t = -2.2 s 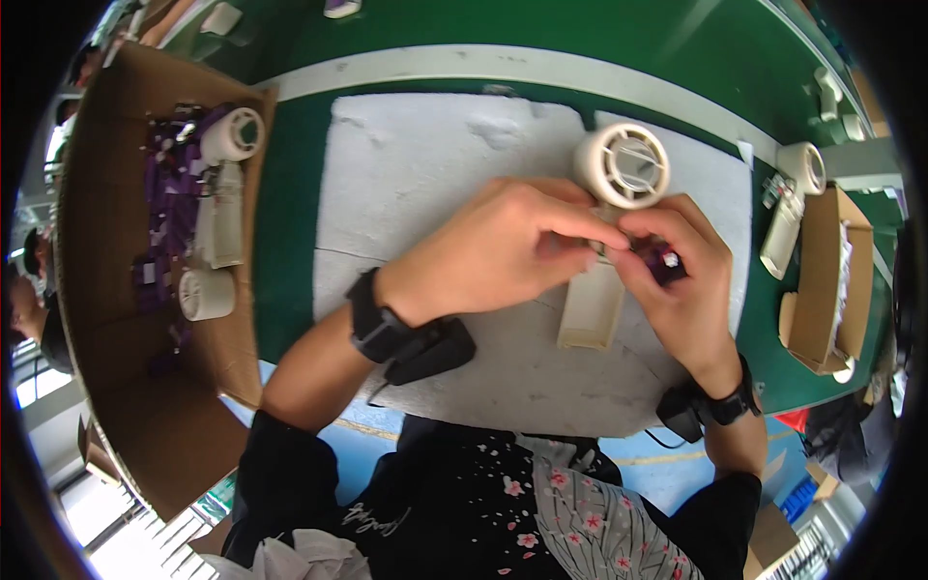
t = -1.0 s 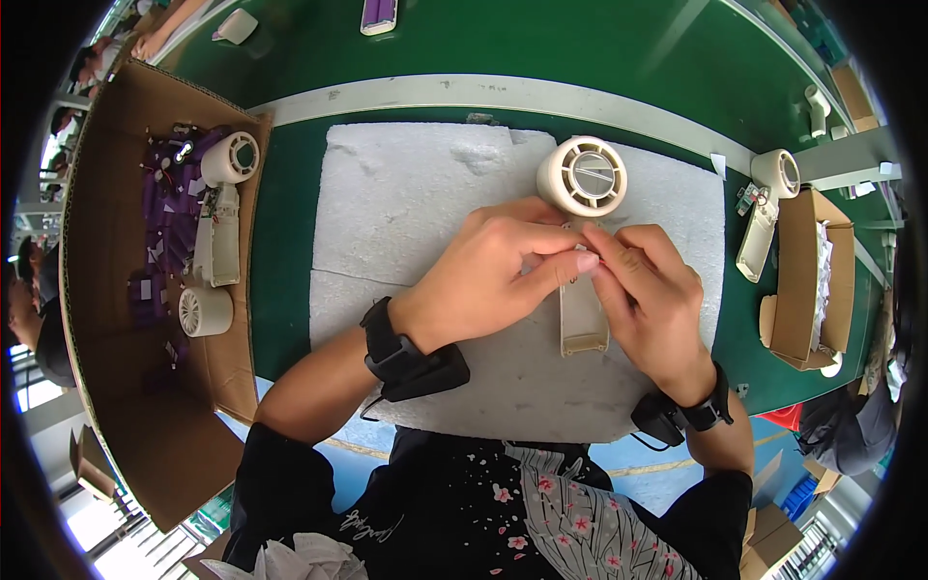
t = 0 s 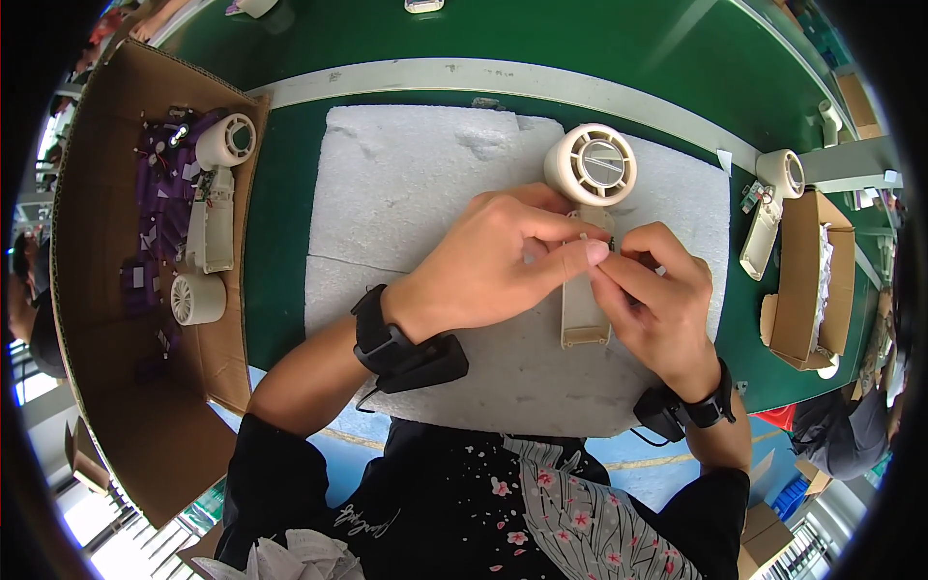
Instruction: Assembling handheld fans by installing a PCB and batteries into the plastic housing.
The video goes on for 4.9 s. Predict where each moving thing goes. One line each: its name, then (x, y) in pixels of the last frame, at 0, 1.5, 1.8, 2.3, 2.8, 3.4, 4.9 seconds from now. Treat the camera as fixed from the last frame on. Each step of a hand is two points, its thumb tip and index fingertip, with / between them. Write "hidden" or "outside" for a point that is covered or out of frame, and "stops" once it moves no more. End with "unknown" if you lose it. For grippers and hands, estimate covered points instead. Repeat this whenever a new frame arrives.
cream handheld fan housing: (589, 216) (591, 216) (589, 217) (593, 216) (591, 216) (590, 220) (583, 197)
purple battery pack: hidden (621, 302) (618, 302) (618, 302) (627, 290) (637, 275) (621, 267)
left hand: (589, 250)/(602, 237) (568, 258)/(601, 236) (571, 253)/(602, 234) (574, 256)/(605, 235) (565, 262)/(605, 235) (565, 267)/(608, 244) (560, 246)/(599, 219)
right hand: (595, 266)/(600, 258) (588, 279)/(594, 275) (590, 277)/(593, 270) (585, 278)/(595, 277) (597, 280)/(592, 265) (597, 264)/(612, 230) (587, 272)/(604, 207)

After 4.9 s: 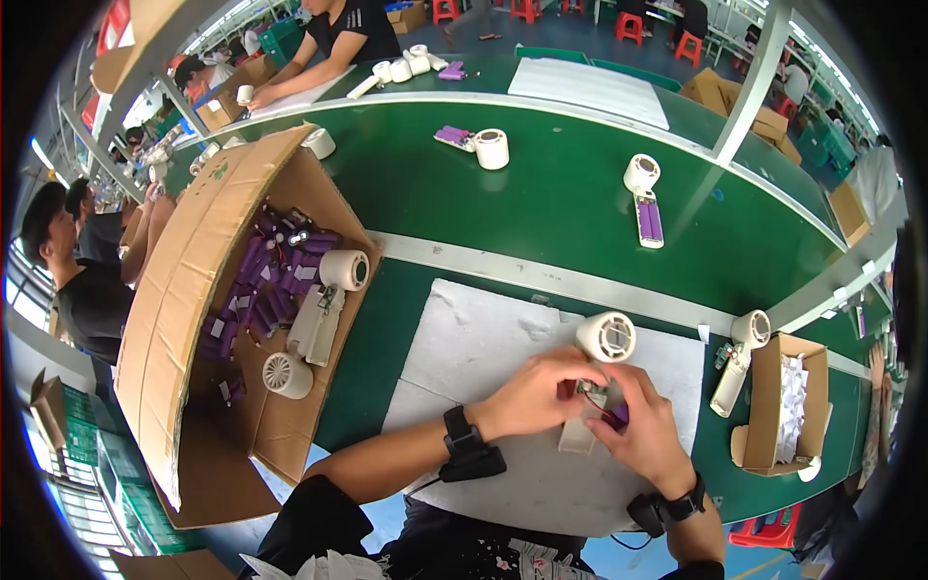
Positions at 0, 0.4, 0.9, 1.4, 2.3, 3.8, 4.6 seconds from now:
cream handheld fan housing: (596, 368) (587, 352) (588, 357) (592, 363) (591, 360) (598, 358) hidden
purple battery pack: (616, 415) (619, 398) (614, 403) (622, 395) stops
left hand: (577, 401)/(605, 383) (570, 377)/(593, 361) (570, 387)/(595, 369) (574, 390)/(599, 374) (567, 383)/(593, 370) (573, 384)/(601, 371) unknown
right hand: (593, 418)/(608, 375) (610, 409)/(628, 393) (617, 423)/(625, 414) (629, 415)/(631, 405) stops

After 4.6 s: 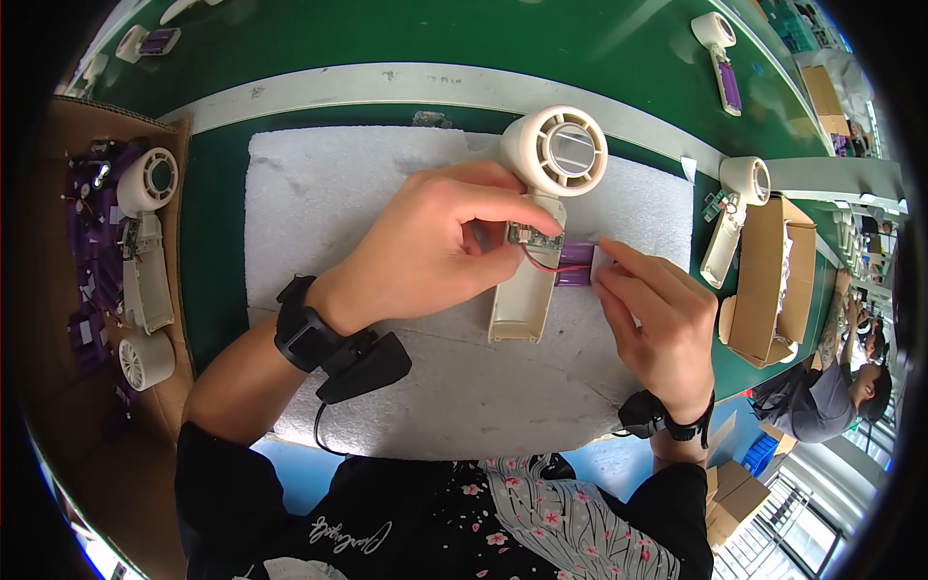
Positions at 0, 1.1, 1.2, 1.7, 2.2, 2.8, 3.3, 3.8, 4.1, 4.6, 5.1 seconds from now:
cream handheld fan housing: hidden hidden hidden (543, 209) (543, 208) (543, 208) (540, 211) (537, 212) (533, 210) (538, 200) (527, 196)
purple battery pack: (587, 264) (590, 267) (591, 267) (590, 268) (590, 267) (591, 268) (591, 269) (601, 267) (601, 267) (595, 289) (595, 329)
right hand: (606, 290)/(612, 277) (614, 296)/(617, 284) (616, 295)/(620, 283) (606, 293)/(615, 282) (609, 292)/(617, 281) (615, 290)/(621, 279) (607, 286)/(612, 277) (678, 231)/(682, 222) (703, 198)/(690, 179) (569, 301)/(568, 246) (602, 385)/(557, 245)

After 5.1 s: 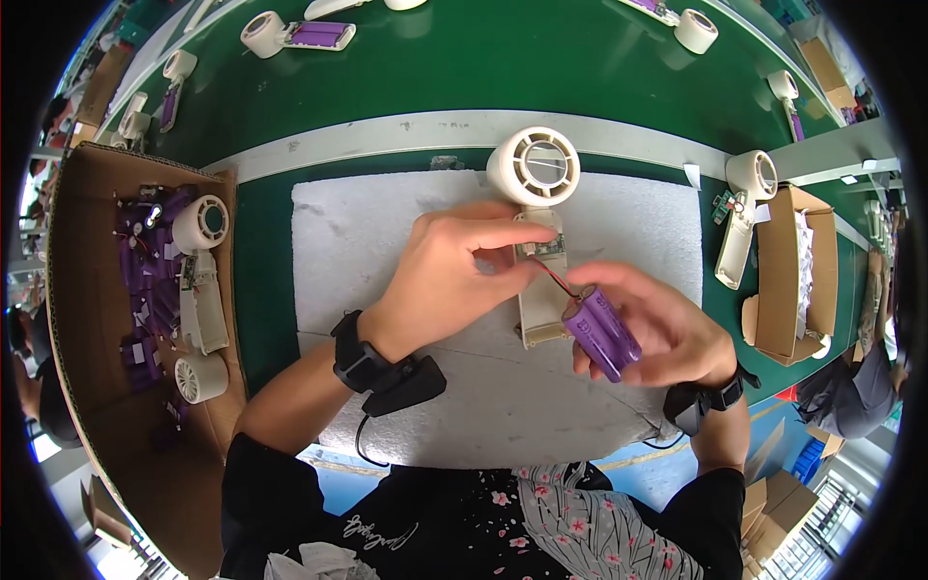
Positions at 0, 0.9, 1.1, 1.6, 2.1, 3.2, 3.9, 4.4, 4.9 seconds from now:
cream handheld fan housing: (538, 220) (552, 225) (560, 224) (564, 222) (568, 221) (577, 220) (584, 214) (575, 206) (605, 179)
purple battery pack: (602, 333) (580, 330) (563, 319) (569, 313) (571, 311) (574, 307) (574, 298) (568, 283) (596, 243)
left hand: (520, 269)/(547, 232) (532, 267)/(556, 238) (534, 266)/(558, 238) (535, 265)/(562, 236) (539, 261)/(562, 236) (549, 294)/(566, 236) (550, 298)/(569, 235) (546, 292)/(570, 232) (561, 268)/(573, 182)
right hand: (618, 388)/(567, 262) (591, 383)/(570, 283) (568, 364)/(558, 279) (573, 358)/(568, 283) (573, 364)/(568, 294) (569, 350)/(583, 306) (557, 342)/(564, 273) (561, 347)/(553, 265) (573, 282)/(582, 211)

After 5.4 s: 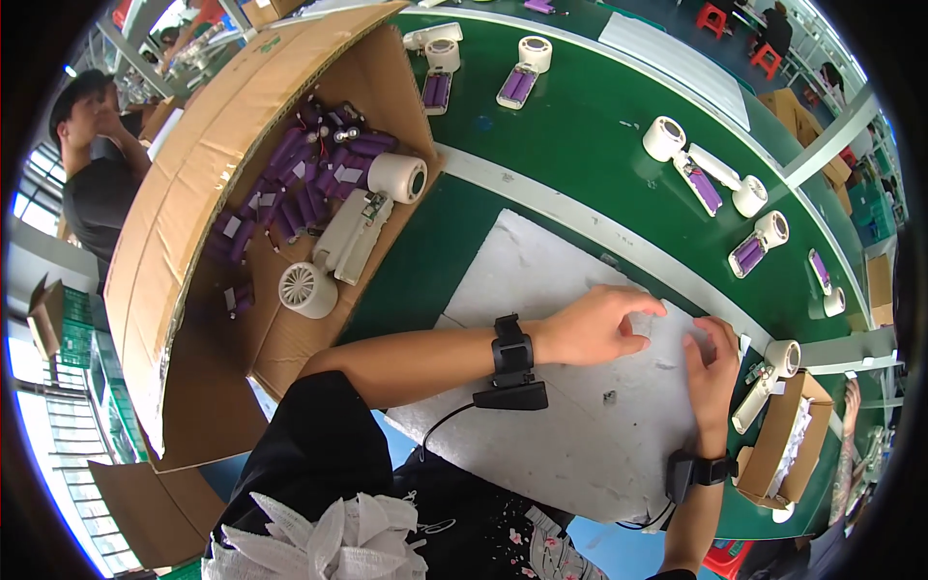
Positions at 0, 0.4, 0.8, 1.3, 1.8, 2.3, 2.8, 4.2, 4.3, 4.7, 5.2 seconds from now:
cream handheld fan housing: (425, 38) (425, 38) (425, 38) (425, 38) (425, 38) (425, 38) (425, 38) outside (651, 72) (664, 371) (655, 361)
purple battery pack: hidden hidden hidden hidden hidden hidden (685, 384) (690, 350) (698, 353) (696, 350) (684, 362)
left hand: (641, 348)/(661, 314) (614, 305)/(627, 272) (323, 140)/(317, 126) (325, 123)/(315, 127) (295, 112)/(294, 113) (371, 134)/(371, 139) (714, 382)/(720, 371) (541, 26)/(526, 23) (613, 80)/(618, 68) (653, 351)/(690, 312) (619, 386)/(636, 363)
right hand: (688, 344)/(700, 323) (684, 343)/(694, 329) (679, 339)/(689, 324) (675, 338)/(686, 325) (673, 339)/(684, 325) (674, 341)/(695, 315) (640, 377)/(658, 347) (666, 341)/(663, 341) (676, 340)/(672, 337) (665, 358)/(672, 327) (653, 373)/(667, 348)

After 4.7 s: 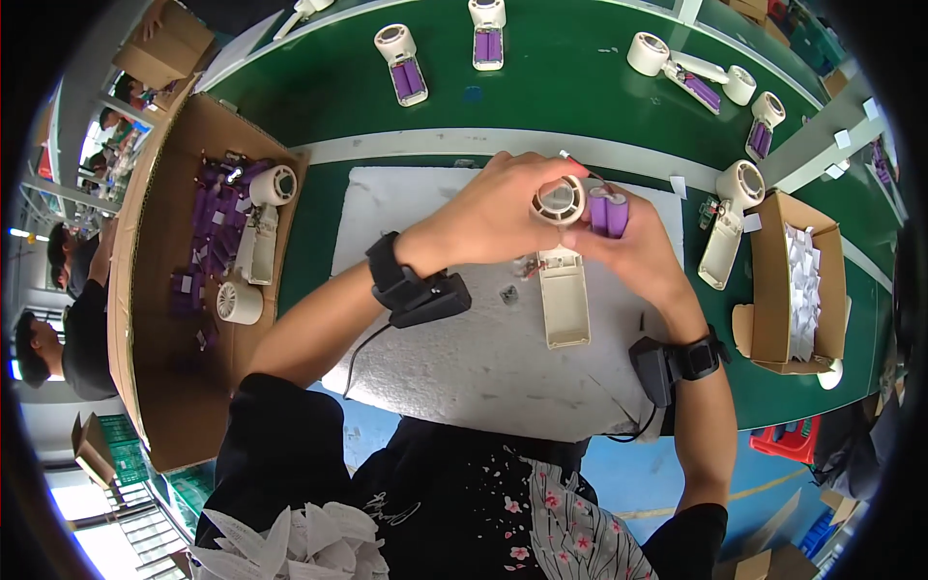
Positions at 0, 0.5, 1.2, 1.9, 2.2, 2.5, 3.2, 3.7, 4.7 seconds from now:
purple battery pack: (608, 213) (605, 233) (593, 284) (595, 285) (598, 284) (590, 291) (588, 299) (619, 249) (599, 287)
left hand: (549, 232)/(577, 176) (534, 284)/(541, 253) (532, 280)/(540, 263) (535, 276)/(551, 251) (530, 277)/(547, 254) (530, 279)/(547, 257) (519, 283)/(539, 276) (524, 282)/(536, 268) (530, 254)/(535, 259)
right hand: (569, 235)/(569, 201) (571, 257)/(581, 226) (561, 276)/(567, 263) (570, 289)/(568, 265) (566, 281)/(568, 265) (569, 296)/(565, 270) (570, 300)/(563, 276) (566, 258)/(584, 237) (560, 276)/(558, 258)

